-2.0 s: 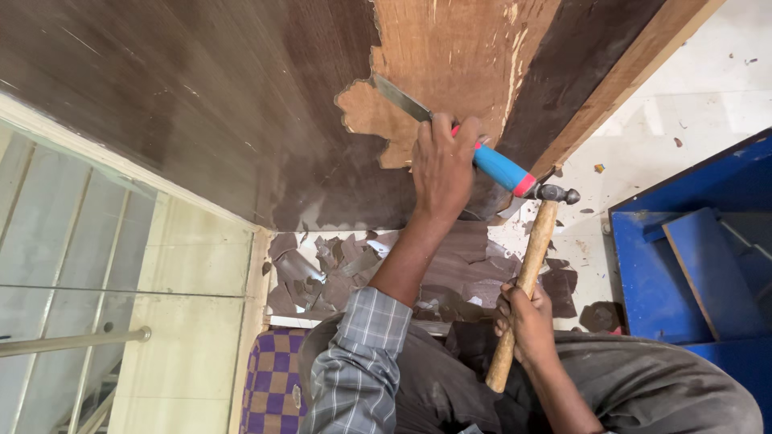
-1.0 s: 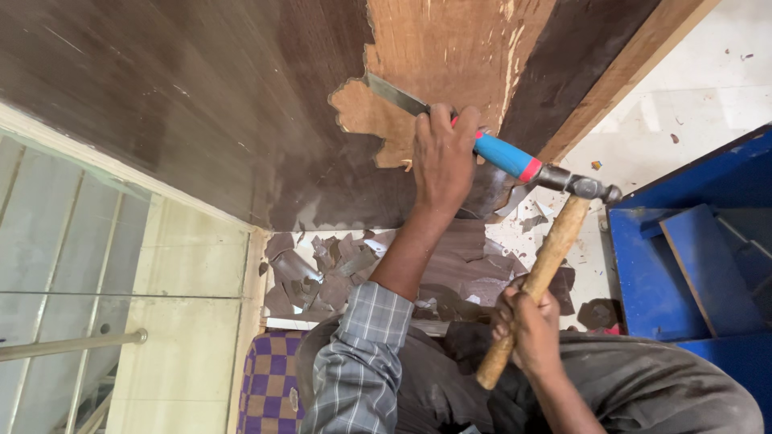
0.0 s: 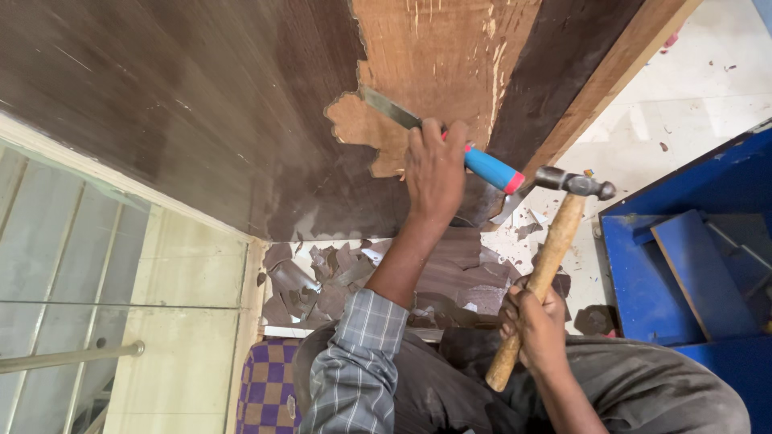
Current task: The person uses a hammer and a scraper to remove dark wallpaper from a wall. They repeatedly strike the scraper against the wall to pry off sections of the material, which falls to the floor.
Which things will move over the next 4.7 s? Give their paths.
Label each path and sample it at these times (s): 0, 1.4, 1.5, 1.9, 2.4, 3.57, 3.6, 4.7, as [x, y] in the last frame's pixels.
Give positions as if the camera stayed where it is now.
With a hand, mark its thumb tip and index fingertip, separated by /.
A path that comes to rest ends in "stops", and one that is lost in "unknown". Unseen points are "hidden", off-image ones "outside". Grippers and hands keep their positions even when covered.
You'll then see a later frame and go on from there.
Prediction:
scraper with blue and pink handle: [468, 156] [476, 144] [474, 144] [472, 144] [475, 147] [473, 139] [475, 138] [466, 157]
ball-peen hammer with wooden handle: [546, 264] [572, 269] [541, 259] [582, 267] [584, 270] [567, 252] [575, 253] [602, 260]
left hand: [465, 144]/[459, 137] [462, 134]/[464, 126] [464, 143]/[462, 127] [457, 134]/[457, 126] [460, 137]/[461, 129] [457, 128]/[460, 121] [456, 128]/[459, 121] [466, 149]/[462, 138]
right hand: [515, 289]/[519, 292] [523, 288]/[527, 290] [503, 286]/[509, 286] [538, 283]/[540, 286] [540, 286]/[541, 287] [533, 272]/[532, 275] [540, 270]/[539, 272] [560, 279]/[561, 276]

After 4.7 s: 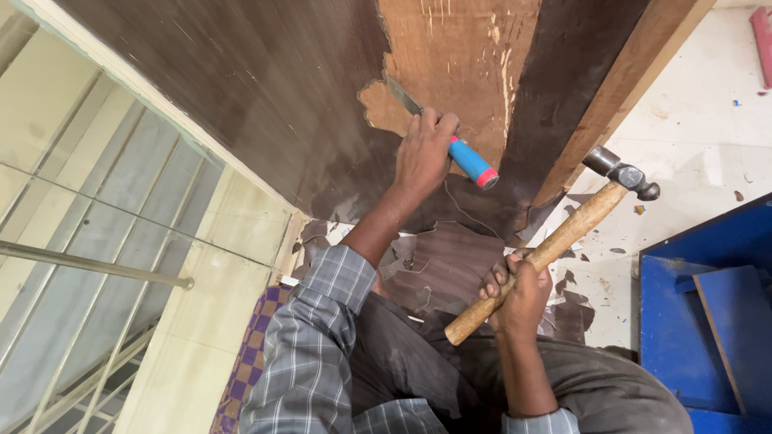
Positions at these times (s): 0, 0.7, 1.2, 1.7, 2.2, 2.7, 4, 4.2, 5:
scraper with blue and pink handle: [454, 146] [459, 138] [462, 129] [432, 119] [450, 142] [450, 135] [453, 133] stops
ball-peen hammer with wooden handle: [554, 247] [553, 247] [518, 239] [496, 242] [548, 250] [548, 247] [552, 250] [548, 248] [498, 245]
left hand: [455, 140]/[451, 129] [459, 133]/[456, 123] [454, 125]/[459, 110] [426, 124]/[431, 102] [444, 140]/[447, 126] [440, 132]/[446, 120] [459, 128]/[451, 117] [461, 128]/[453, 115] [445, 127]/[451, 112]
right hand: [515, 259]/[516, 256] [512, 261]/[514, 261] [484, 264]/[487, 266] [470, 263]/[472, 264] [508, 260]/[512, 261] [507, 262]/[510, 258] [506, 262]/[510, 263] [500, 263]/[505, 264] [466, 265]/[470, 266]

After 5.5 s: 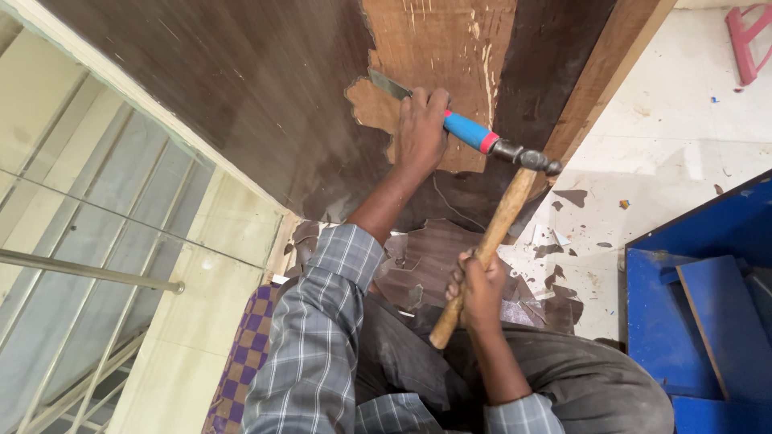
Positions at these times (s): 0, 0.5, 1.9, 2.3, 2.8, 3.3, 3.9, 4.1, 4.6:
scraper with blue and pink handle: [449, 121] [413, 112] [440, 134] [443, 122] [445, 122] [447, 121] [438, 118] stops
ball-peen hammer with wooden handle: [493, 235] [492, 233] [534, 239] [532, 239] [524, 249] [523, 247] [492, 228] [516, 235] [489, 226]
left hand: [439, 117]/[445, 102] [409, 117]/[410, 96] [435, 129]/[437, 118] [449, 117]/[442, 105] [442, 120]/[443, 105] [435, 122]/[442, 104] [429, 117]/[434, 99] [434, 121]/[438, 103] [430, 127]/[435, 100]
right hand: [463, 256]/[467, 260] [464, 257]/[465, 255] [493, 253]/[497, 252] [487, 258]/[492, 255] [473, 263]/[477, 265] [476, 256]/[476, 259] [466, 247]/[467, 248] [480, 248]/[482, 249] [462, 245]/[465, 247]

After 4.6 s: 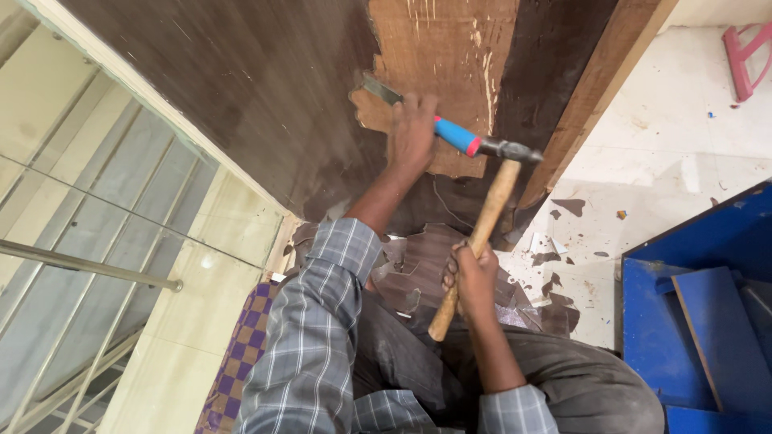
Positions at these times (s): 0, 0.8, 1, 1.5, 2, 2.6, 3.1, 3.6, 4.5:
scraper with blue and pink handle: [438, 125] [440, 116] [437, 118] [432, 115] [421, 123] [366, 191] [380, 180] [398, 177] [447, 132]
ball-peen hammer with wooden handle: [484, 229] [478, 229] [502, 233] [501, 225] [473, 223] [463, 232] [455, 233] [468, 222] [536, 228]
left hand: [428, 132]/[433, 105] [427, 124]/[431, 100] [423, 118]/[428, 103] [420, 118]/[424, 102] [411, 121]/[413, 106] [370, 185]/[363, 178] [392, 182]/[379, 172] [408, 184]/[403, 165] [452, 141]/[465, 127]
right hand: [458, 247]/[460, 249] [457, 246]/[457, 246] [471, 244]/[473, 243] [470, 238]/[471, 238] [453, 243]/[455, 243] [444, 249]/[448, 251] [443, 248]/[448, 260] [451, 244]/[452, 247] [488, 248]/[501, 248]

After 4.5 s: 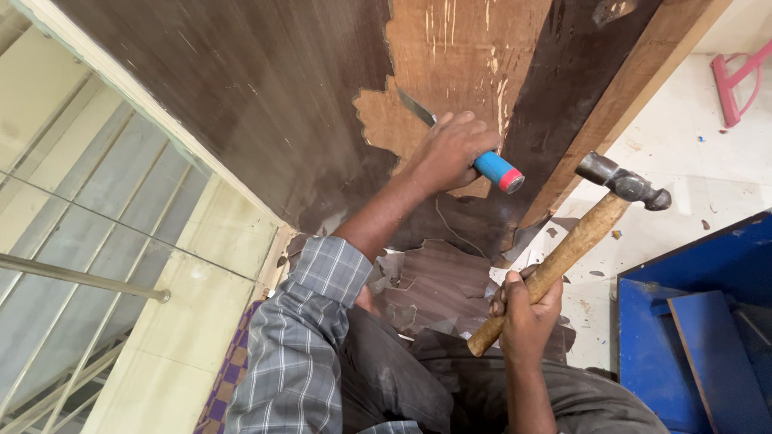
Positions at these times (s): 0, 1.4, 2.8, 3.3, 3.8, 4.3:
ball-peen hammer with wooden handle: [563, 256] [535, 274] [541, 260] [539, 261] [537, 261] [514, 257]
right hand: [513, 275]/[526, 274] [481, 289]/[493, 285] [496, 279]/[507, 276] [493, 281]/[505, 274] [492, 281]/[504, 275] [475, 281]/[485, 275]

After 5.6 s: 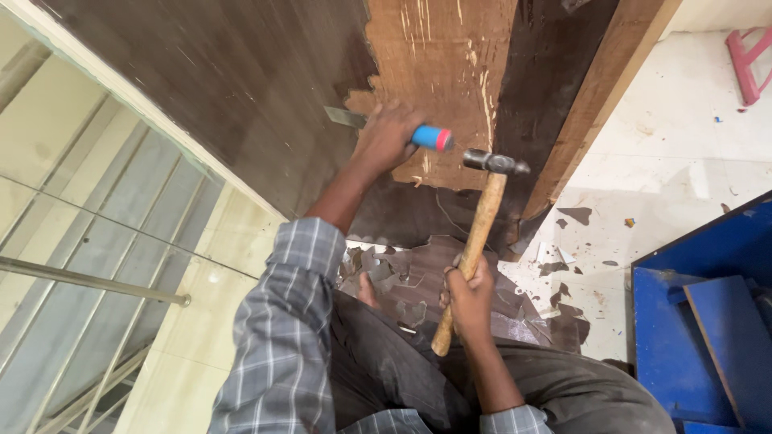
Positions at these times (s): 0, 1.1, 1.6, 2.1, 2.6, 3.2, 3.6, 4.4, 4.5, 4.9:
scraper with blue and pink handle: [407, 130] [452, 136] [451, 133] [450, 130] [454, 126] [393, 150] [442, 149] [447, 137] stops
ball-peen hammer with wooden handle: [475, 244] [521, 247] [492, 246] [497, 244] [528, 237] [525, 242] [528, 246] [532, 248] [544, 256] [505, 245]
left hand: [416, 141]/[425, 124] [456, 145]/[472, 130] [458, 144]/[472, 126] [463, 138]/[471, 121] [464, 138]/[474, 119] [400, 162]/[411, 145] [450, 152]/[459, 144] [455, 146]/[464, 132] stops
right hand: [449, 268]/[457, 262] [480, 265]/[490, 259] [458, 268]/[468, 260] [464, 269]/[472, 262] [484, 263]/[496, 252] [479, 266]/[491, 257] [482, 266]/[495, 259] [483, 269]/[495, 260] [489, 271]/[503, 263] [465, 272]/[475, 265]

